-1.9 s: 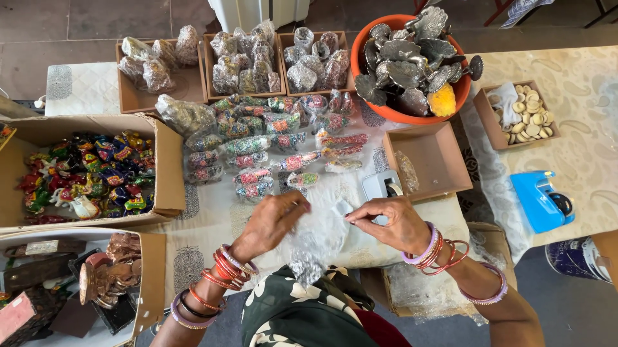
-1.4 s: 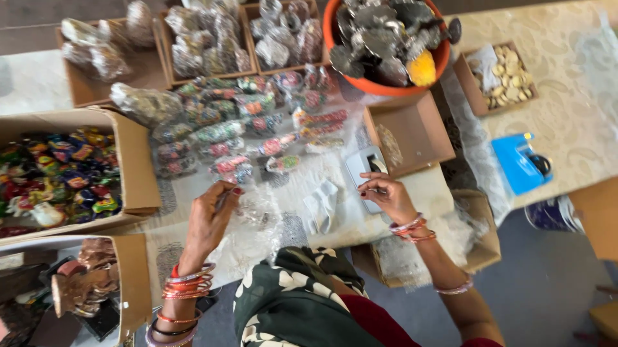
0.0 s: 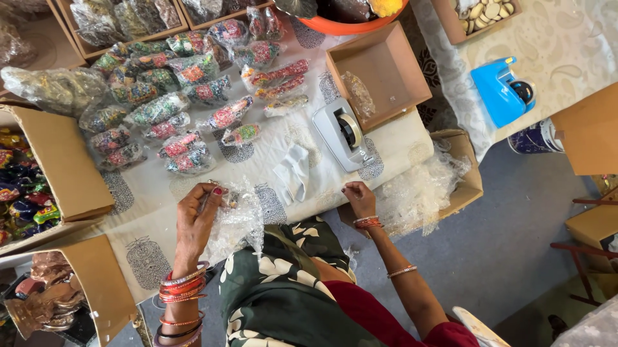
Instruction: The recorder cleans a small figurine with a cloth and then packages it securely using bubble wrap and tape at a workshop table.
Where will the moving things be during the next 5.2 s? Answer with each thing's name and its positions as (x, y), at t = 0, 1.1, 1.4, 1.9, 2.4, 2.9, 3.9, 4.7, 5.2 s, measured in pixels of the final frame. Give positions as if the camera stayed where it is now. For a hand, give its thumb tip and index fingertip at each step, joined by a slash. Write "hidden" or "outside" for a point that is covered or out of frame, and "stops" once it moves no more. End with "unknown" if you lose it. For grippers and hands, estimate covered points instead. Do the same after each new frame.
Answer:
clear bubble wrap sheet: (235, 224) (233, 223) (231, 222) (227, 218) (267, 206) (258, 205) (252, 213) (273, 210) (261, 250)
left hand: (218, 192)/(224, 192) (217, 191)/(223, 193) (215, 191)/(221, 192) (202, 193)/(206, 190) (253, 182)/(242, 177) (231, 227)/(227, 213) (208, 222)/(205, 210) (223, 202)/(218, 198) (257, 212)/(249, 198)
right hand: (345, 191)/(346, 184) (350, 199)/(361, 179) (396, 153)/(397, 153) (386, 86)/(385, 82) (278, 178)/(274, 152) (277, 162)/(278, 147) (300, 186)/(293, 175) (335, 174)/(331, 156) (270, 212)/(274, 187)

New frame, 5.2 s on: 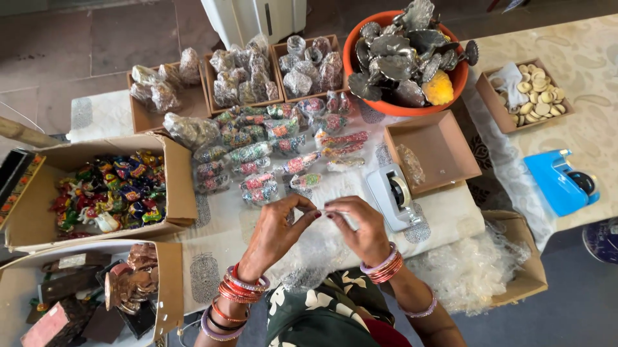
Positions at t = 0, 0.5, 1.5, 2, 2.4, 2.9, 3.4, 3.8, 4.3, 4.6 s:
clear bubble wrap sheet: (314, 251) (320, 237) (316, 255) (318, 228) (282, 254) (271, 261) (272, 263) (265, 262) stops
left hand: (317, 216)/(312, 206) (296, 223)/(311, 215) (312, 211)/(316, 223) (298, 199)/(304, 206) (249, 214)/(255, 217) (238, 232)/(241, 232) (239, 234)/(242, 236) (245, 235)/(250, 239) (251, 235)/(256, 237) (250, 234)/(255, 236)
right hand: (325, 222)/(332, 201) (334, 204)/(327, 202) (339, 220)/(333, 217) (345, 224)/(342, 226) (446, 176)/(443, 172) (437, 194)/(436, 193) (435, 197)/(435, 196) (432, 197)/(435, 198) (432, 199)/(437, 202) (449, 207)/(446, 208)

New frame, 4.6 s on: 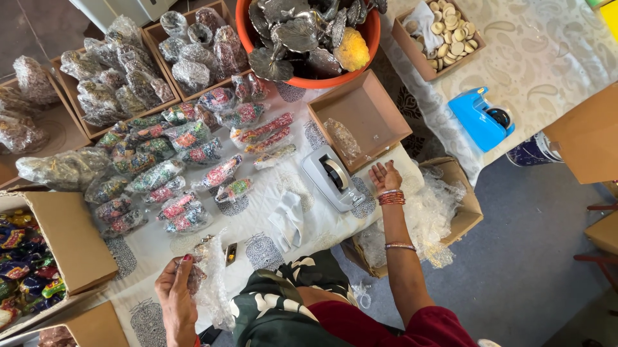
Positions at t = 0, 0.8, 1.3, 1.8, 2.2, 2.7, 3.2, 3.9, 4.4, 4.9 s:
clear bubble wrap sheet: (212, 281) (255, 227) (253, 219) (247, 217) (238, 202) (238, 227) (228, 244) (219, 254) (252, 269) (248, 269)
left hand: (186, 260)/(193, 259) (223, 229)/(223, 224) (236, 240)/(235, 229) (203, 235)/(208, 219) (205, 236)/(198, 228) (214, 231)/(215, 221) (213, 235)/(211, 232) (225, 231)/(211, 231) (223, 228)/(217, 231) (228, 231)/(216, 229)
right hand: (389, 160)/(387, 162) (275, 231)/(273, 227) (272, 199)/(271, 197) (282, 194)/(284, 184) (282, 191)/(285, 179) (249, 231)/(245, 193) (238, 222)/(234, 219) (245, 218)/(238, 209) (246, 213)/(240, 205) (247, 215)/(248, 202)

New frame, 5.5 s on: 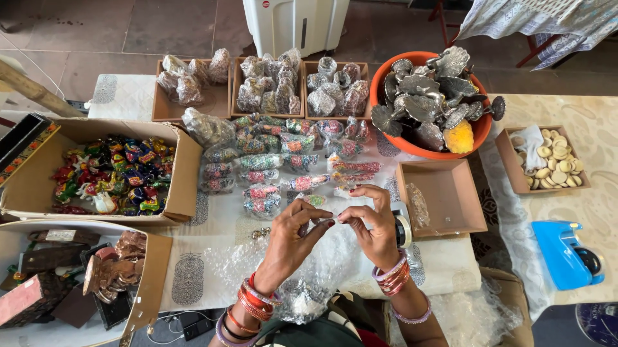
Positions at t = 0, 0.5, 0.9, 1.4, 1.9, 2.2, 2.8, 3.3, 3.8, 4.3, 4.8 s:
clear bubble wrap sheet: (314, 270) (318, 270) (324, 256) (325, 264) (332, 266) (335, 262) (335, 258) (330, 259) (332, 252) (333, 262) (330, 261)
left hand: (330, 227)/(330, 214) (331, 228)/(332, 215) (316, 213)/(318, 215) (328, 221)/(321, 211) (339, 223)/(336, 211) (336, 220)/(335, 211) (329, 221)/(324, 215) (325, 214)/(320, 214) (326, 213)/(318, 208) (332, 214)/(323, 212) (333, 217)/(327, 211)
right hand: (341, 217)/(341, 214) (340, 218)/(340, 214) (349, 219)/(352, 220) (380, 210)/(364, 192) (347, 226)/(367, 192) (347, 219)/(369, 198) (345, 220)/(376, 205) (338, 224)/(368, 218) (348, 221)/(379, 186) (339, 228)/(362, 217) (340, 226)/(357, 210)

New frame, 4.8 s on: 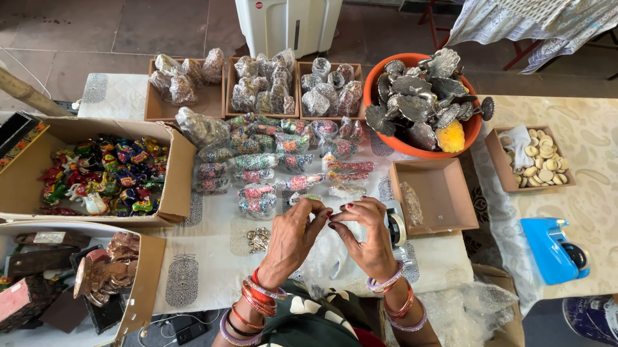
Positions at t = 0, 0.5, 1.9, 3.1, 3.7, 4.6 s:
clear bubble wrap sheet: (324, 258) (321, 259) (291, 254) (300, 256) (298, 262) (290, 264)
left hand: (327, 214)/(321, 209) (315, 204)/(318, 207) (284, 208)/(281, 213) (304, 215)/(298, 221) (303, 219)/(297, 225) (296, 221)/(291, 227)
right hand: (334, 224)/(350, 207) (347, 232)/(363, 205) (390, 240)/(399, 223) (376, 286)/(383, 270) (378, 305)/(379, 285) (401, 289)/(411, 278)

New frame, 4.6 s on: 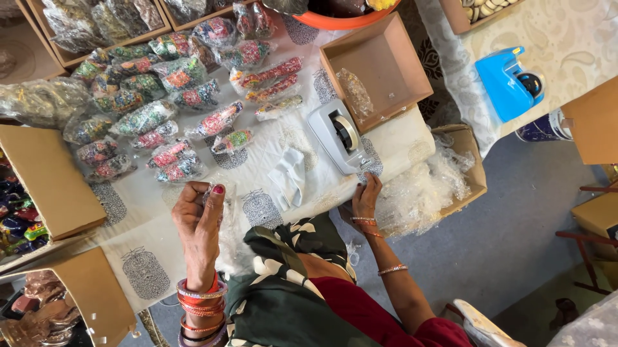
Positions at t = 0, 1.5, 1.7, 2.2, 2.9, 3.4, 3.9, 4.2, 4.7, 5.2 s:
clear bubble wrap sheet: (232, 239) (239, 233) (247, 234) (242, 231) (246, 231) (260, 225) (263, 230) (264, 230) (252, 237) (239, 262)
left hand: (218, 188)/(216, 195) (227, 188)/(226, 195) (225, 188)/(224, 196) (229, 185)/(228, 194) (226, 187)/(225, 197) (242, 183)/(242, 191) (248, 187)/(247, 193) (252, 187)/(250, 194) (240, 192)/(239, 198) (238, 233)/(244, 215)
right hand: (361, 185)/(368, 172) (375, 167)/(368, 157) (372, 164)/(368, 161) (375, 168)/(373, 165) (373, 173)/(371, 173) (369, 178)/(368, 177) (366, 175)/(367, 173) (366, 174)/(367, 173) (355, 183)/(355, 181) (260, 200)/(240, 215)

